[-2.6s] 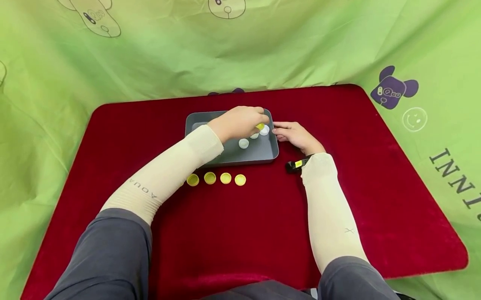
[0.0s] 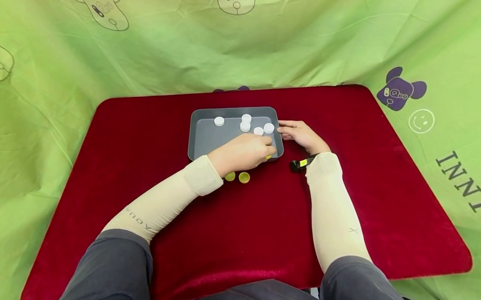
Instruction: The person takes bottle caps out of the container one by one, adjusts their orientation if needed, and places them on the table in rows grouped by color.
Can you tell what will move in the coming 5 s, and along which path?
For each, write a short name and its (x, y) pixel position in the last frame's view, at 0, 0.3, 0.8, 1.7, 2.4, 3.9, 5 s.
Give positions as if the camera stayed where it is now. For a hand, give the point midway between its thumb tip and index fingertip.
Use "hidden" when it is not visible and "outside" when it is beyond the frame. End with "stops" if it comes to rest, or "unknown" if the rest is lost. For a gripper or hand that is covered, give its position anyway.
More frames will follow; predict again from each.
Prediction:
yellow bottle cap: (268, 156) (268, 160) (269, 166) (269, 173) hidden hidden (268, 175)
left hand: (272, 157) (273, 161) (275, 166) (275, 174) (274, 176) (275, 178) (255, 165)

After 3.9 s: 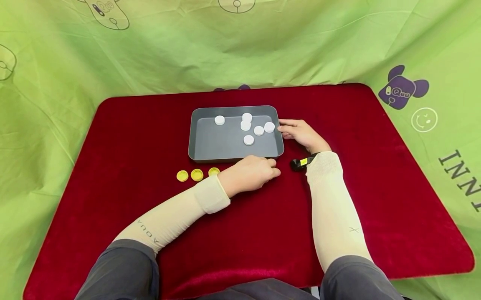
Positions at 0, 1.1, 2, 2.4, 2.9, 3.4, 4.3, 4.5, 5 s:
left hand: (275, 177) (255, 164) (210, 144) (196, 135) (192, 133) (195, 138) stops

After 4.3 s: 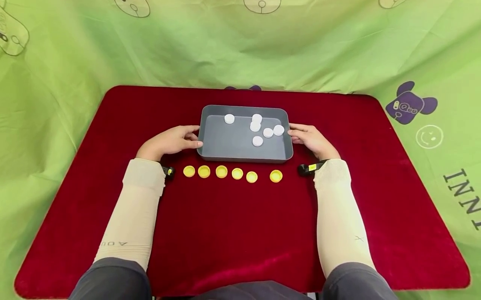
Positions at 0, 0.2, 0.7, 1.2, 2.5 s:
right hand: (294, 128) (294, 128) (294, 128) (293, 125) (247, 108)

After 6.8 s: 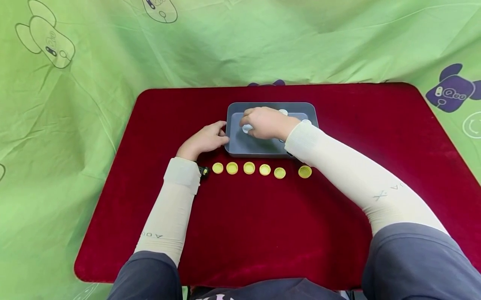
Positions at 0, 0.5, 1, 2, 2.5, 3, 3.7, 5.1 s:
white bottle cap: (247, 127) (244, 133) (239, 144) (232, 158) (228, 166) (225, 171) (220, 180) (217, 190)
right hand: (249, 129) (246, 134) (240, 146) (233, 160) (231, 169) (227, 174) (222, 182) (220, 192)

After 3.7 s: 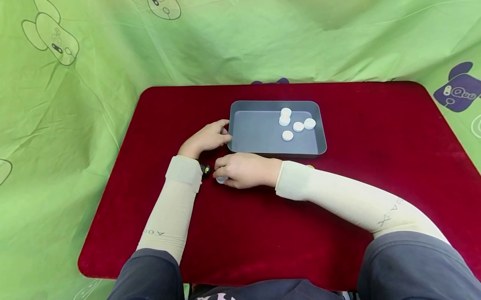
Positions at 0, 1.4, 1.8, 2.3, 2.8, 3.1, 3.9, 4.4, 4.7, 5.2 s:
white bottle cap: (222, 178) (219, 188) stops
right hand: (224, 180) (222, 190) (222, 190) (223, 189) (224, 187) (225, 187) (228, 174) (238, 160) (247, 150) (259, 145)

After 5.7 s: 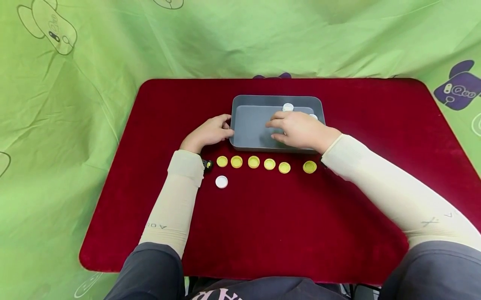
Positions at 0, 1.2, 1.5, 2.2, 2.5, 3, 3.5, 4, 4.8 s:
white bottle cap: (290, 131) (290, 131) (290, 131) (288, 131) (287, 130) (281, 131) (272, 141) (261, 156) (251, 168)
right hand: (275, 132) (293, 132) (292, 133) (290, 133) (289, 132) (282, 133) (273, 141) (262, 157) (252, 170)

